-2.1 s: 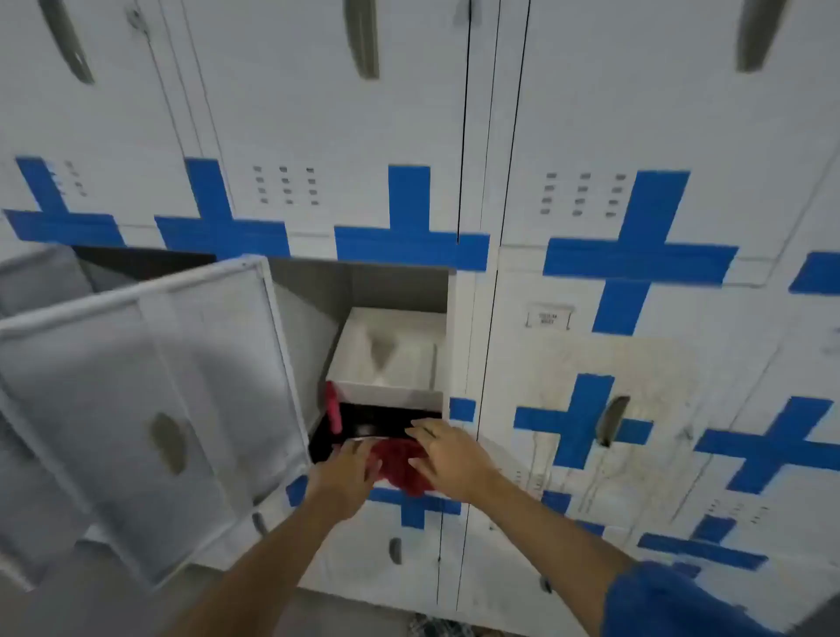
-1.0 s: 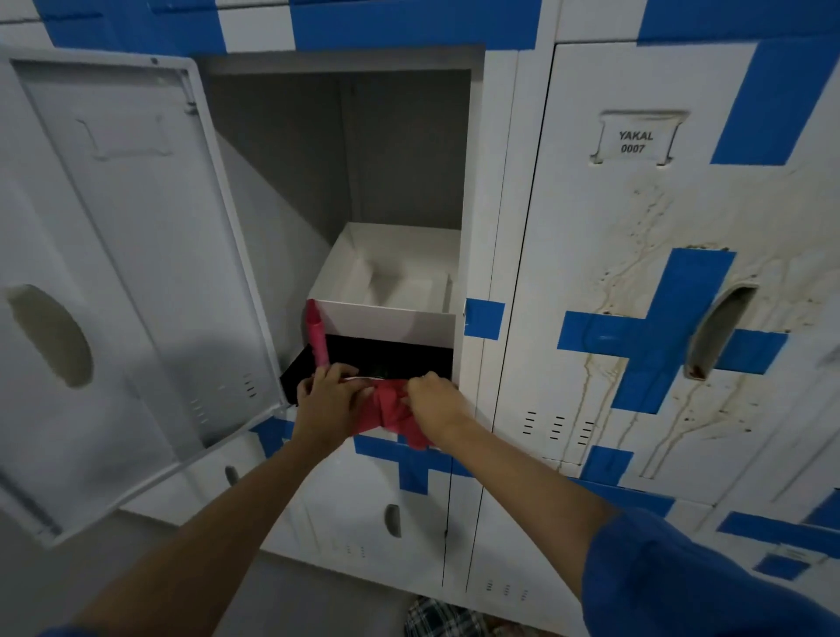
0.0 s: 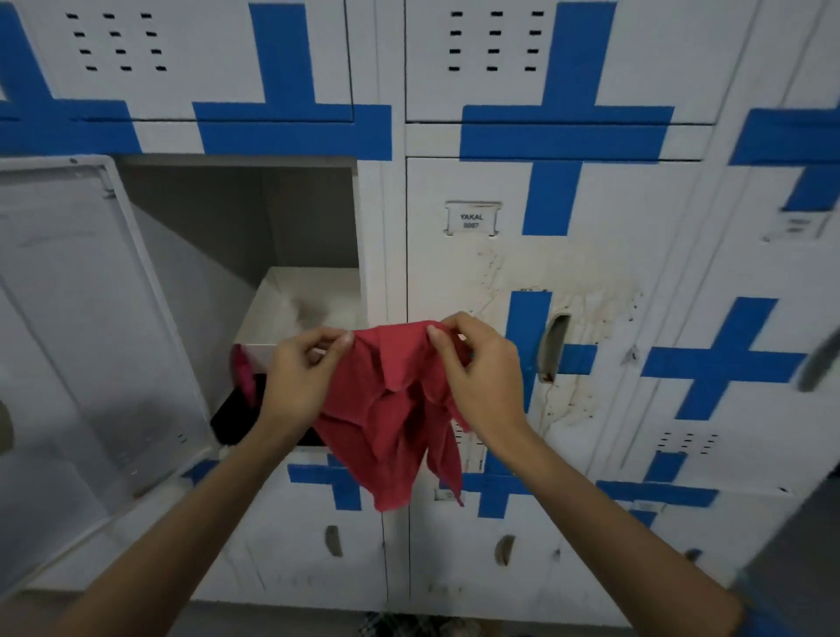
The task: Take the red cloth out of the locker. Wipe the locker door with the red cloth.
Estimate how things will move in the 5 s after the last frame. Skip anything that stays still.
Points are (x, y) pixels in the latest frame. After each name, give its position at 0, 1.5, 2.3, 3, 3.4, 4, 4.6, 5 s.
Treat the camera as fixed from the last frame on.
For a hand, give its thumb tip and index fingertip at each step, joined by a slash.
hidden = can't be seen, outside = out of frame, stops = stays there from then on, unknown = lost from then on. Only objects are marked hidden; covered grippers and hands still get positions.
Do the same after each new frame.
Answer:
red cloth: (391, 407) (579, 491) (585, 418) (563, 428) (560, 446) (553, 446) (533, 459) (524, 462)
left hand: (350, 334)/(358, 337) (589, 456)/(600, 449) (573, 432)/(588, 443) (542, 457)/(560, 458) (540, 475)/(554, 476) (534, 473)/(542, 474) (512, 471)/(521, 473) (501, 470)/(511, 471)
right hand: (434, 323)/(434, 338) (566, 430)/(541, 456) (577, 341)/(579, 310) (557, 382)/(584, 341) (559, 396)/(582, 355) (559, 386)/(580, 348) (545, 414)/(573, 378) (537, 422)/(564, 389)

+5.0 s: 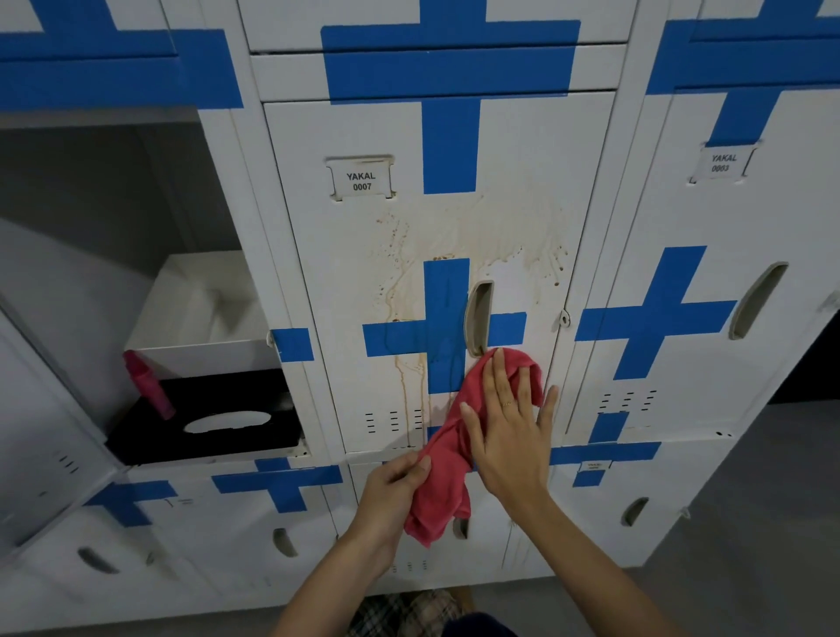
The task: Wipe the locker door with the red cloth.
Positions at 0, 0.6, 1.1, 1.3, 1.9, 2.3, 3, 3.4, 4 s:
red cloth: (454, 447) (427, 453) (411, 448) (410, 451) (412, 436) (411, 423) (405, 402) (413, 385) (415, 385)
left hand: (430, 458)/(443, 456) (408, 458)/(423, 459) (390, 455)/(403, 459) (393, 458)/(406, 460) (393, 448)/(407, 449) (391, 440)/(402, 441) (380, 420)/(395, 423) (378, 411)/(392, 409) (381, 409)/(395, 407)
right hand: (467, 401)/(495, 361) (440, 395)/(482, 362) (425, 398)/(466, 361) (416, 400)/(449, 357) (419, 388)/(450, 342) (421, 373)/(454, 327) (420, 351)/(458, 306) (428, 326)/(469, 278) (429, 330)/(467, 280)

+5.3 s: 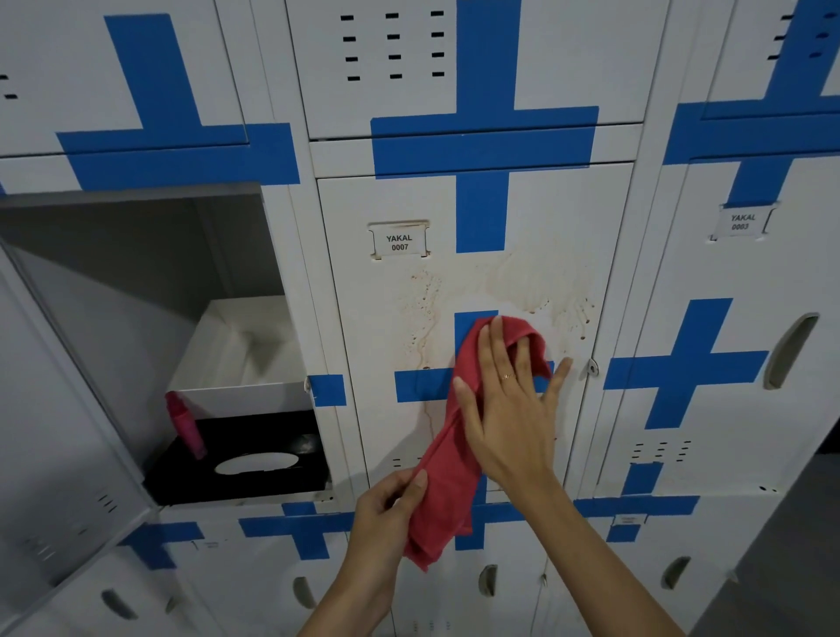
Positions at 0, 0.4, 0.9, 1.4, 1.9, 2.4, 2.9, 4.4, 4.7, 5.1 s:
red cloth: (455, 440) (461, 473) (500, 457) (483, 448) (466, 455) (451, 477) (453, 504) (498, 492) (490, 492) (482, 527)
left hand: (425, 470)/(437, 472) (438, 496)/(449, 501) (469, 486)/(477, 493) (453, 487)/(462, 491) (437, 494)/(449, 500) (427, 518)/(439, 522) (425, 520)/(433, 524) (464, 512)/(475, 522) (455, 519)/(467, 527) (456, 520)/(466, 536)
right hand: (462, 375)/(490, 327) (469, 417)/(504, 371) (510, 388)/(544, 344) (494, 379)/(521, 330) (463, 384)/(496, 334) (455, 407)/(486, 361) (468, 462)/(494, 417) (522, 431)/(534, 393) (518, 445)/(530, 408) (505, 481)/(528, 449)

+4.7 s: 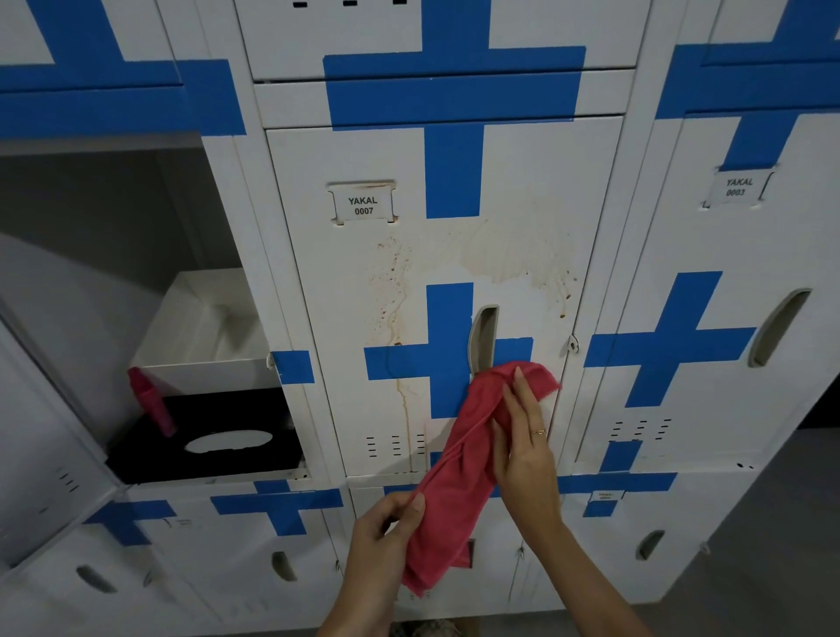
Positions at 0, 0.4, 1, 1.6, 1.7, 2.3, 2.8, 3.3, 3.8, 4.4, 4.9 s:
red cloth: (462, 470) (453, 505) (470, 502) (453, 498) (453, 498) (449, 495) (430, 497) (427, 490) (427, 491) (418, 453) (426, 462)
left hand: (424, 497)/(438, 505) (424, 500)/(434, 515) (436, 534)/(445, 534) (426, 520)/(435, 530) (423, 520)/(433, 529) (419, 519)/(429, 531) (403, 512)/(411, 523) (396, 508)/(406, 519) (395, 510)/(404, 522) (379, 489)/(392, 496) (388, 503)/(400, 513)
right hand: (494, 422)/(507, 385) (480, 458)/(505, 426) (504, 428)/(542, 406) (468, 439)/(483, 378) (465, 449)/(483, 383) (477, 419)/(489, 356) (462, 397)/(479, 360) (458, 385)/(478, 354) (435, 420)/(480, 367) (440, 358)/(493, 311) (450, 372)/(493, 326)

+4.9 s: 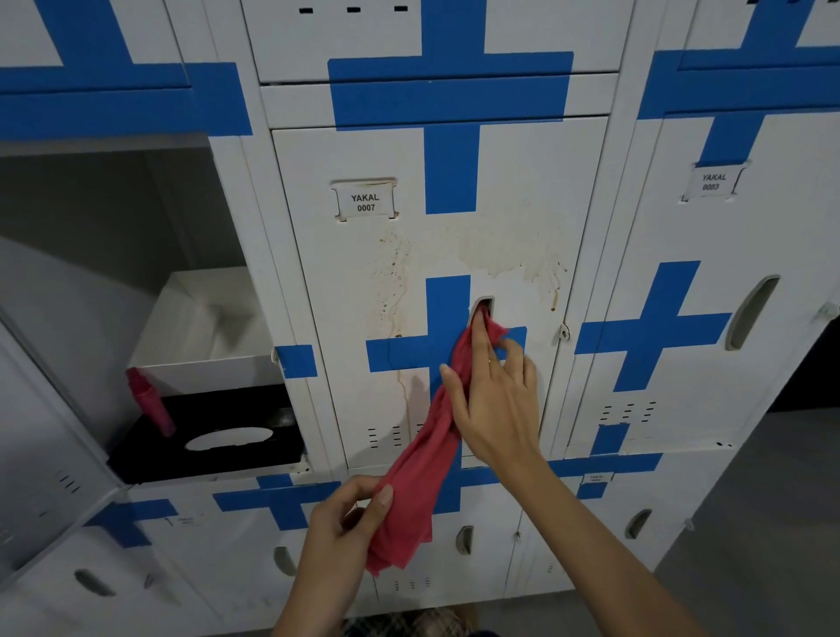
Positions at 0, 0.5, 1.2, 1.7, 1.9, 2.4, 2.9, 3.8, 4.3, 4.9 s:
red cloth: (430, 447) (430, 444) (424, 443) (429, 458) (438, 475) (440, 500) (437, 490) (435, 502) (455, 492) (481, 478)
left hand: (396, 486)/(408, 495) (397, 481)/(408, 490) (382, 487)/(394, 494) (399, 493)/(408, 501) (412, 505)/(422, 512) (416, 508)/(427, 518) (413, 497)/(424, 507) (415, 501)/(426, 510) (418, 500)/(427, 509) (446, 488)/(455, 496)
right hand: (450, 361)/(489, 317) (448, 354)/(492, 308) (445, 358)/(486, 311) (444, 373)/(480, 328) (448, 399)/(481, 348) (441, 401)/(485, 382) (453, 426)/(486, 372) (442, 434)/(479, 385) (485, 421)/(532, 392) (501, 417)/(539, 380)

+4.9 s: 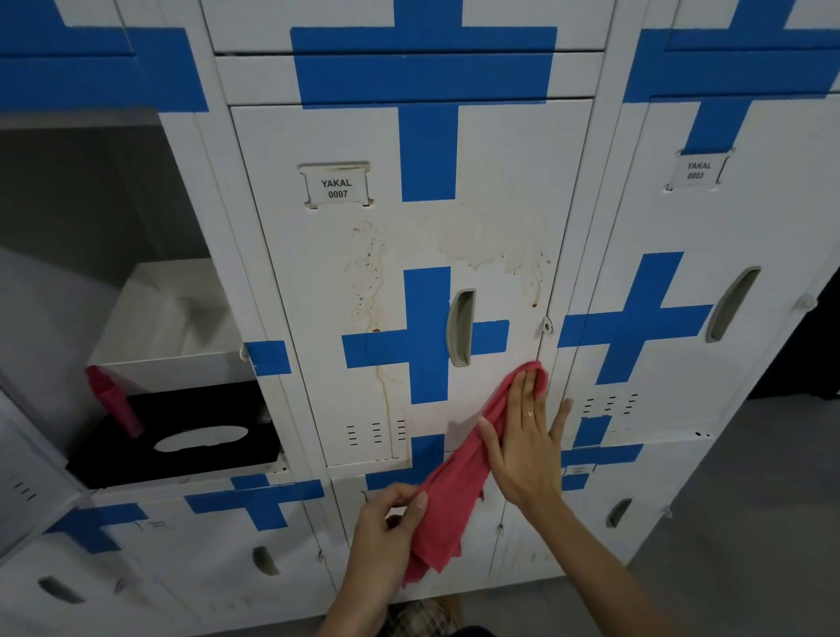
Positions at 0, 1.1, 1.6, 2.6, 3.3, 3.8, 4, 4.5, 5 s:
red cloth: (462, 475) (473, 487) (456, 517) (444, 450) (416, 453) (402, 458) (397, 468) (408, 381) (379, 338)
left hand: (426, 487)/(435, 495) (431, 489)/(443, 499) (451, 478)/(460, 482) (331, 471)/(296, 411) (305, 413)/(259, 351) (308, 419)/(264, 353) (304, 421)/(263, 354) (319, 410)/(270, 353) (306, 414)/(265, 354)
right hand: (483, 413)/(522, 374) (485, 434)/(513, 397) (477, 475)/(427, 490) (415, 438)/(465, 433) (415, 492)/(377, 454) (396, 484)/(366, 456) (415, 500)/(369, 464) (373, 419)/(375, 368) (360, 373)/(348, 324)

